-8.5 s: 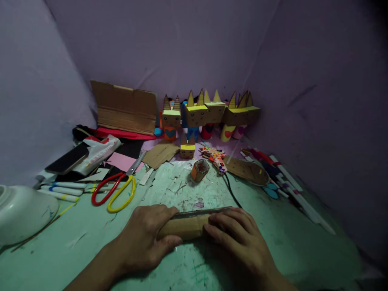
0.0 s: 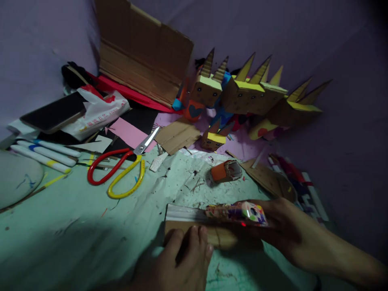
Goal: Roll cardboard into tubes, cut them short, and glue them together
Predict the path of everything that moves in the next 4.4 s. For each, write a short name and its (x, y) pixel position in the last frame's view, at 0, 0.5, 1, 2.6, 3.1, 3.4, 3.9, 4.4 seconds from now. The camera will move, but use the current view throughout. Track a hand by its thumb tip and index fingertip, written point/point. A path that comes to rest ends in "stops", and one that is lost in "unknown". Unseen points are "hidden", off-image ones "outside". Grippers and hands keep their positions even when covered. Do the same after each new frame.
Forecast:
colorful patterned glue gun: (241, 214) hidden hidden hidden hidden hidden (286, 225) (280, 226)
left hand: (201, 261)/(209, 246) (202, 263)/(208, 248) (200, 265)/(208, 247) (199, 282)/(209, 252) (201, 271)/(210, 252) stops

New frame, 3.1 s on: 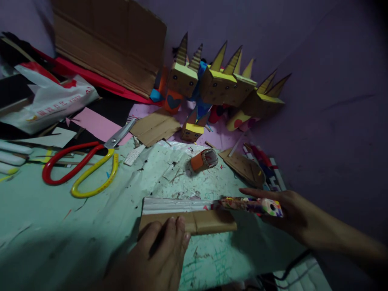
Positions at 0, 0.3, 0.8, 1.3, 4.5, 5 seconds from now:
colorful patterned glue gun: hidden hidden (259, 207) (256, 207) (234, 173) (234, 173)

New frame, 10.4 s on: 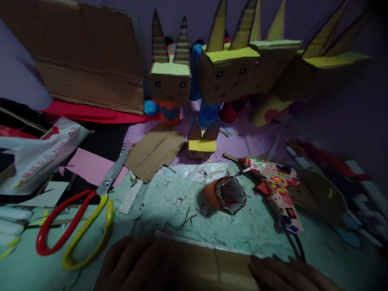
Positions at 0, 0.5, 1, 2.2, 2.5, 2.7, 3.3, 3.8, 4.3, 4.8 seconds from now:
rolled brown cardboard piece: hidden hidden (210, 276) outside outside outside outside outside outside outside

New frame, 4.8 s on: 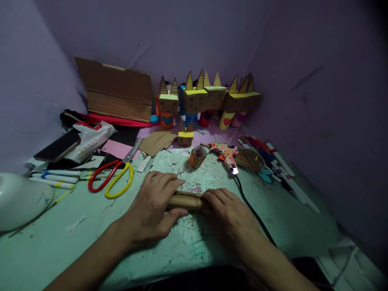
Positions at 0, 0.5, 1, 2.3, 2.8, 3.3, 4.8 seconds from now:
rolled brown cardboard piece: (190, 201) (195, 203) (193, 204) (183, 202) (180, 197) (191, 191) hidden
left hand: (184, 206)/(187, 187) (189, 207)/(195, 201) (189, 208)/(193, 204) (168, 210)/(176, 189) (169, 202)/(179, 185) (164, 195)/(176, 183) unknown
right hand: (208, 204)/(200, 199) (208, 207)/(197, 190) (212, 213)/(193, 198) (206, 206)/(192, 195) (186, 195)/(177, 187) (204, 207)/(206, 170) (228, 160)/(204, 126)

